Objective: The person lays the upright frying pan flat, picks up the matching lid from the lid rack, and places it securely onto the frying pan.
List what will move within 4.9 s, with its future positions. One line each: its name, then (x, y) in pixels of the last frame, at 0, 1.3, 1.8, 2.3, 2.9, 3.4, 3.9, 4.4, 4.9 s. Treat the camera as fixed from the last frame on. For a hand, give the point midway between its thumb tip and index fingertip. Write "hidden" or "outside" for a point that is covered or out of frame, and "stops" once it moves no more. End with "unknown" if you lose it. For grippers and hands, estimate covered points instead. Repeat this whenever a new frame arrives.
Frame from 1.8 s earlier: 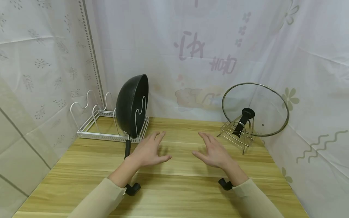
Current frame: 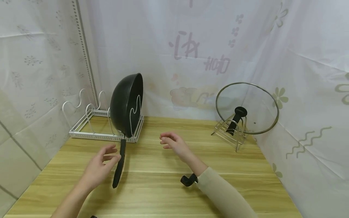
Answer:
left hand: (113, 151) (125, 169) (125, 169) (124, 167) (123, 168) stops
right hand: (156, 137) (116, 143) (111, 142) (109, 140) (109, 139) (112, 138) stops

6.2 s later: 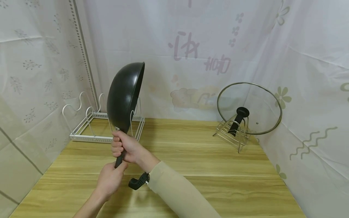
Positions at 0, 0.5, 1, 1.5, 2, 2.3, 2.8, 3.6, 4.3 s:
black frying pan: (125, 100) (124, 95) (124, 90) (123, 86) (125, 84) (125, 84) (127, 83) (136, 86) (147, 92)
left hand: (119, 170) (117, 169) (116, 168) (116, 167) (117, 165) (117, 165) (118, 165) (128, 166) (133, 167)
right hand: (110, 137) (108, 135) (107, 133) (108, 132) (109, 130) (109, 130) (109, 129) (119, 130) (129, 132)

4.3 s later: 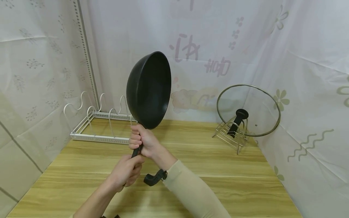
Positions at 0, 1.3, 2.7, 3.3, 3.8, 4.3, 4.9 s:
black frying pan: (148, 92) (163, 101) (176, 110) (179, 115) (181, 119) (182, 123) (183, 125)
left hand: (133, 166) (144, 165) (156, 165) (160, 166) (163, 168) (168, 170) (173, 171)
right hand: (130, 131) (146, 133) (160, 136) (164, 139) (166, 142) (169, 145) (173, 146)

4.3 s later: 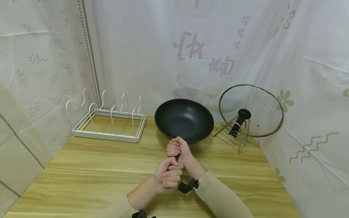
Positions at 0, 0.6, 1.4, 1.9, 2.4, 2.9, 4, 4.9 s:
left hand: (169, 169) (174, 170) (175, 171) (175, 171) (176, 171) (177, 171) (168, 168) (163, 159)
right hand: (171, 143) (174, 145) (174, 147) (174, 147) (172, 148) (171, 149) (179, 154) (200, 149)

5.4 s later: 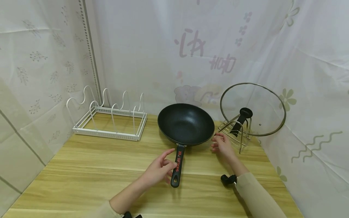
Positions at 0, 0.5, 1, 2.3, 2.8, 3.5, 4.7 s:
left hand: (171, 157) (176, 161) (176, 162) (171, 162) (169, 162) (166, 158) (158, 155)
right hand: (211, 136) (212, 126) (211, 125) (211, 128) stops

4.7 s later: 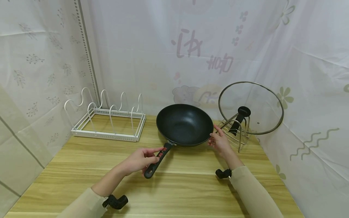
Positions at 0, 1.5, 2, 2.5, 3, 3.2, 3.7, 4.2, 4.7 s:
left hand: (157, 155) (149, 147) (146, 145) (144, 143) (143, 141) (142, 140) (141, 139) (140, 137) (140, 136)
right hand: (209, 129) (207, 134) (206, 135) (206, 137) (205, 138) stops

